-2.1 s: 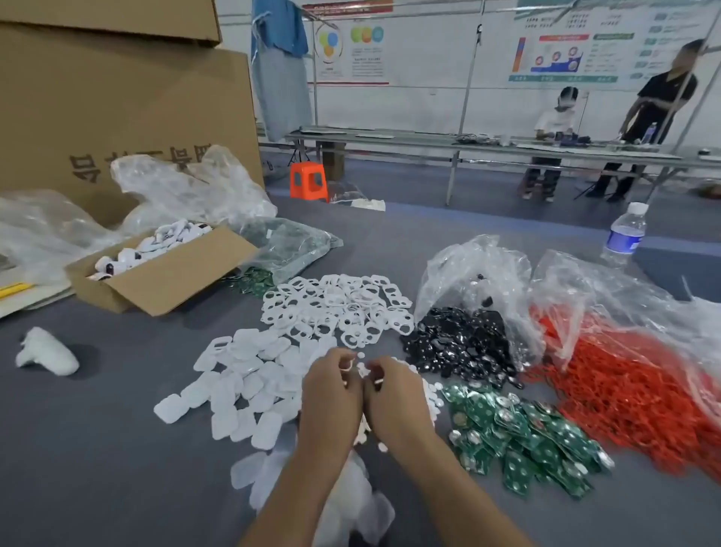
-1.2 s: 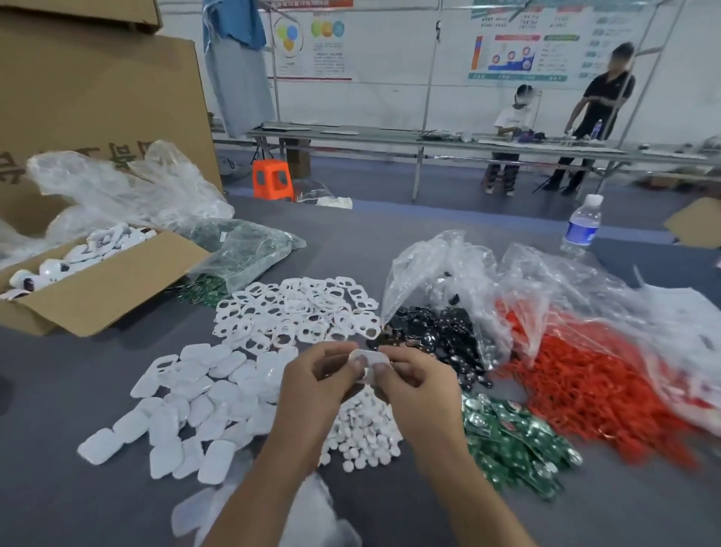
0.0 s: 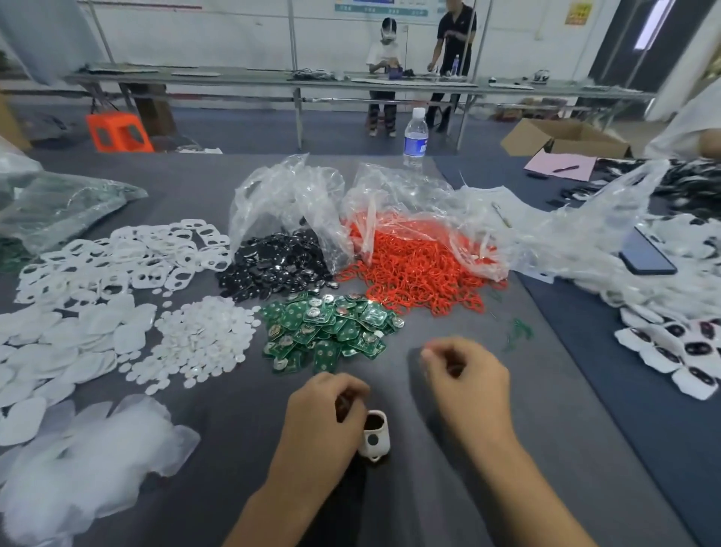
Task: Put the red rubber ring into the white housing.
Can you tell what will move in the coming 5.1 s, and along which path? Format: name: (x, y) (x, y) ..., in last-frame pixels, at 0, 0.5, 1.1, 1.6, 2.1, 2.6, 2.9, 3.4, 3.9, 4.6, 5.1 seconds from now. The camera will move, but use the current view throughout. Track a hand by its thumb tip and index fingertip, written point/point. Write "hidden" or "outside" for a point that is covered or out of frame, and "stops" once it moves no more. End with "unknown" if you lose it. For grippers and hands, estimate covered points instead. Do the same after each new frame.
red rubber ring: hidden hidden (365, 360) (364, 366) (357, 376) (375, 379) (368, 376) (356, 372) (366, 419) stops
left hand: (355, 400)/(370, 392) (359, 385)/(374, 373) (363, 366)/(364, 345) (368, 376)/(364, 348) (360, 385)/(353, 362) (368, 374)/(367, 376) (365, 377)/(364, 365) (350, 378)/(356, 368) (368, 423)/(367, 398) (361, 435)/(360, 406) (359, 436)/(361, 423)
right hand: (425, 357)/(421, 352) (442, 313)/(439, 317) (374, 360)/(372, 363) (377, 360)/(364, 347) (364, 379)/(350, 352) (374, 379)/(364, 345) (373, 374)/(368, 369) (361, 383)/(357, 366) (381, 423)/(367, 404) (374, 424)/(366, 416) (373, 423)/(367, 414)

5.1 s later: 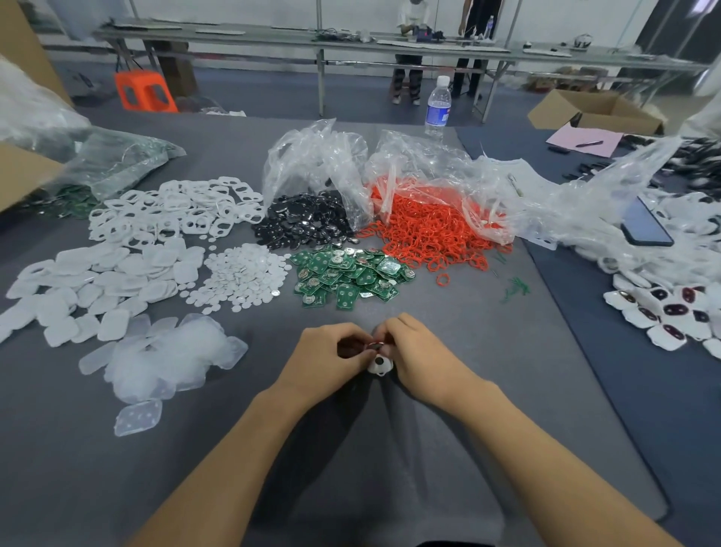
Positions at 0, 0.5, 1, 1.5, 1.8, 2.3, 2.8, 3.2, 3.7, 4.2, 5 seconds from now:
left hand: (371, 354)/(373, 344) (371, 353)/(371, 342) (372, 353)/(372, 347) (357, 346)/(368, 347) (361, 344)/(367, 345) (363, 352)/(367, 345) (368, 355)/(372, 342) (368, 353)/(370, 339) (372, 343)/(374, 333) (370, 347)/(374, 333) (387, 367)/(365, 318)
right hand: (382, 345)/(378, 339) (382, 344)/(377, 339) (382, 346)/(377, 340) (394, 346)/(375, 342) (403, 341)/(374, 344) (395, 349)/(376, 344) (382, 348)/(375, 338) (397, 346)/(379, 348) (387, 338)/(375, 335) (375, 348)/(374, 341) (379, 345)/(373, 338)

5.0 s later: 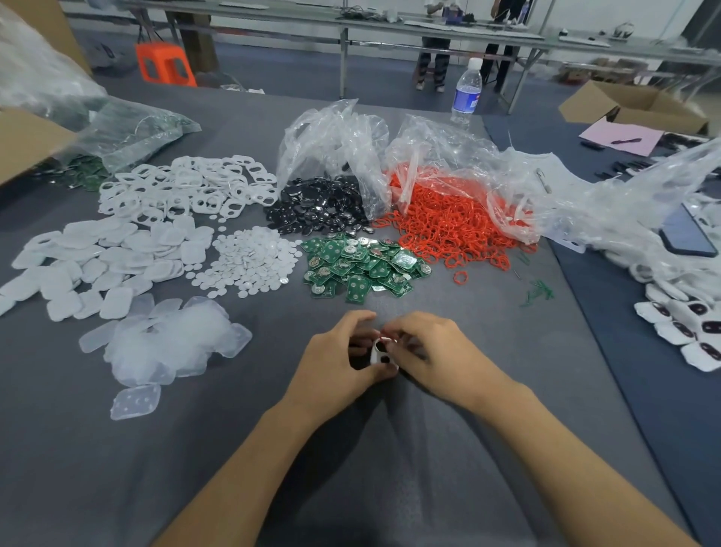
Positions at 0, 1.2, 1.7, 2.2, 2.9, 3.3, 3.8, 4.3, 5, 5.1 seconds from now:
white plastic housing: (383, 354) (380, 353) (379, 333) (378, 333) (383, 333) (383, 335) (384, 336) (375, 335) stops
red rubber ring: (385, 342) (386, 343) (385, 321) stops
left hand: (396, 368)/(376, 314) (391, 365)/(381, 343) (388, 343)/(379, 323) (389, 345)/(377, 322) (392, 342)/(378, 320) (392, 341)/(379, 324) (395, 341)/(379, 337) (385, 337)/(380, 315) stops
right hand: (390, 344)/(383, 336) (383, 354)/(387, 344) (384, 329)/(386, 318) (382, 326)/(381, 317) (385, 322)/(378, 318) (389, 325)/(384, 321) (385, 326)/(386, 322) (398, 329)/(387, 322) (394, 332)/(386, 329) (393, 333)/(385, 325)

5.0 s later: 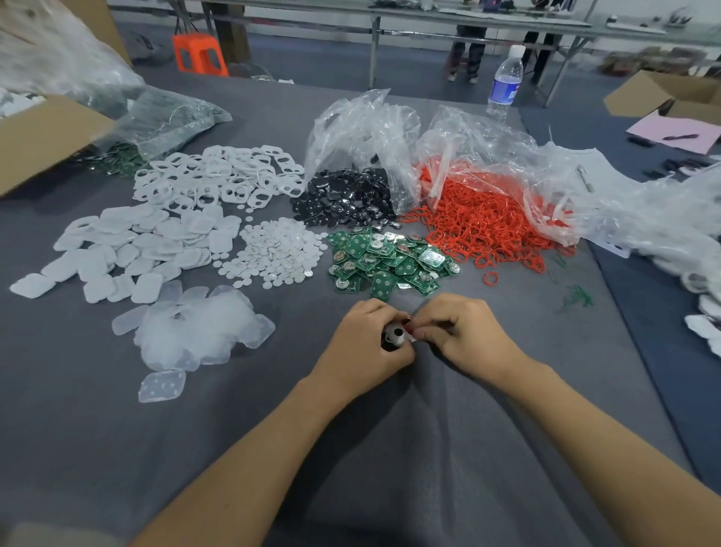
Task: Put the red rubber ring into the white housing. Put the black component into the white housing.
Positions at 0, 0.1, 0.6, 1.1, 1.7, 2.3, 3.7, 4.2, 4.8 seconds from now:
white plastic housing: (398, 334) (396, 334) (396, 334) (401, 337) (408, 324) (388, 344) (391, 350) stops
red rubber ring: (409, 326) (408, 325) (407, 324) (408, 325) (410, 327) (388, 338) stops
black oval component: hidden hidden hidden hidden hidden hidden (371, 190) (413, 260) (432, 302)
left hand: (406, 339)/(407, 314) (406, 340)/(407, 316) (408, 339)/(408, 315) (406, 338)/(402, 318) (405, 333)/(409, 331) (375, 329)/(377, 321) (368, 192)/(367, 177) (415, 275)/(411, 224) (420, 317)/(435, 285)
right hand: (418, 332)/(411, 329) (417, 333)/(410, 325) (412, 336)/(410, 326) (417, 334)/(411, 319) (415, 337)/(415, 316) (399, 337)/(396, 321) (378, 202)/(375, 183) (421, 266)/(409, 246) (439, 318)/(437, 290)

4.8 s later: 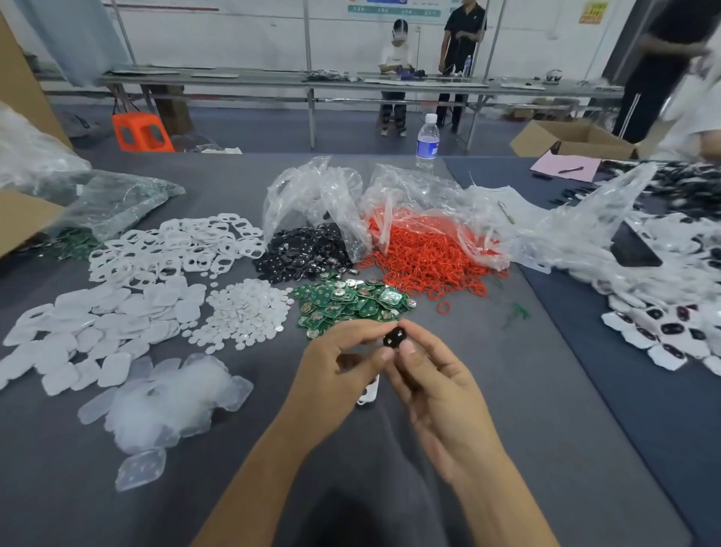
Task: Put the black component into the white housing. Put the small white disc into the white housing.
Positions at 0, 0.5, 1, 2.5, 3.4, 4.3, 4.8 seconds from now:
white plastic housing: (368, 391) (365, 388) (363, 388) hidden (349, 381) (361, 386) (358, 388)
red rubber ring: (366, 379) (368, 381) hidden hidden (348, 374) (359, 379) hidden
black oval component: (394, 337) (377, 360) (363, 377) hidden (348, 374) (359, 379) (356, 382)
small white disc: hidden hidden hidden hidden (324, 333) (377, 373) (369, 387)
left hand: (387, 351)/(395, 321) (387, 408)/(358, 328) (378, 405)/(350, 332) (271, 352)/(268, 331) (318, 331)/(321, 324) (373, 409)/(348, 338) (374, 405)/(347, 343)
right hand: (402, 350)/(397, 326) (402, 354)/(399, 348) (371, 384)/(359, 368) (286, 323)/(282, 329) (328, 331)/(325, 320) (379, 380)/(377, 368) (373, 389)/(370, 373)

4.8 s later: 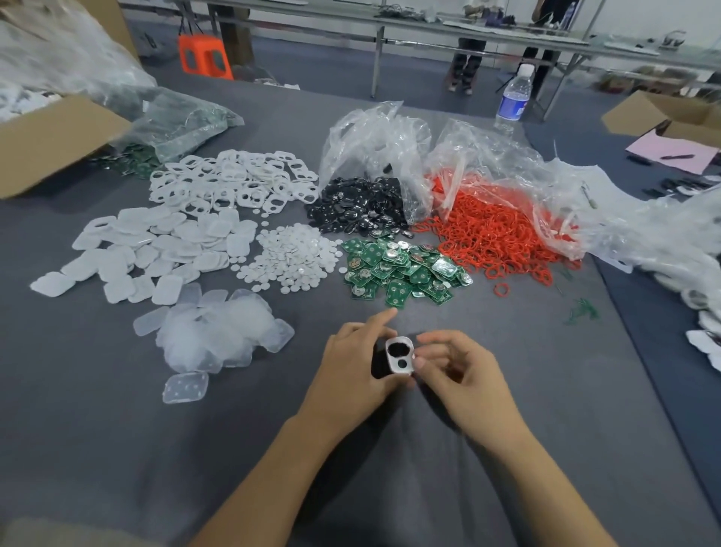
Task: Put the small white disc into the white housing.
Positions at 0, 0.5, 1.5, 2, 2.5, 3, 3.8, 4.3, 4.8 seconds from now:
small white disc: (413, 359) (406, 362) (400, 363) (402, 365) (400, 364) (401, 365) (402, 363) (403, 365) hidden
left hand: (413, 377)/(395, 309) (414, 385)/(397, 313) (413, 386)/(399, 324) (413, 382)/(396, 325) (408, 382)/(397, 327) (413, 384)/(399, 326) (413, 383)/(399, 324) (409, 382)/(401, 329) (407, 389)/(401, 331)
right hand: (416, 361)/(417, 345) (412, 359)/(397, 348) (401, 364)/(409, 361) (423, 364)/(412, 361) (421, 385)/(400, 366) (424, 382)/(402, 365) (429, 381)/(409, 363) (417, 387)/(405, 368) (399, 372)/(429, 347)

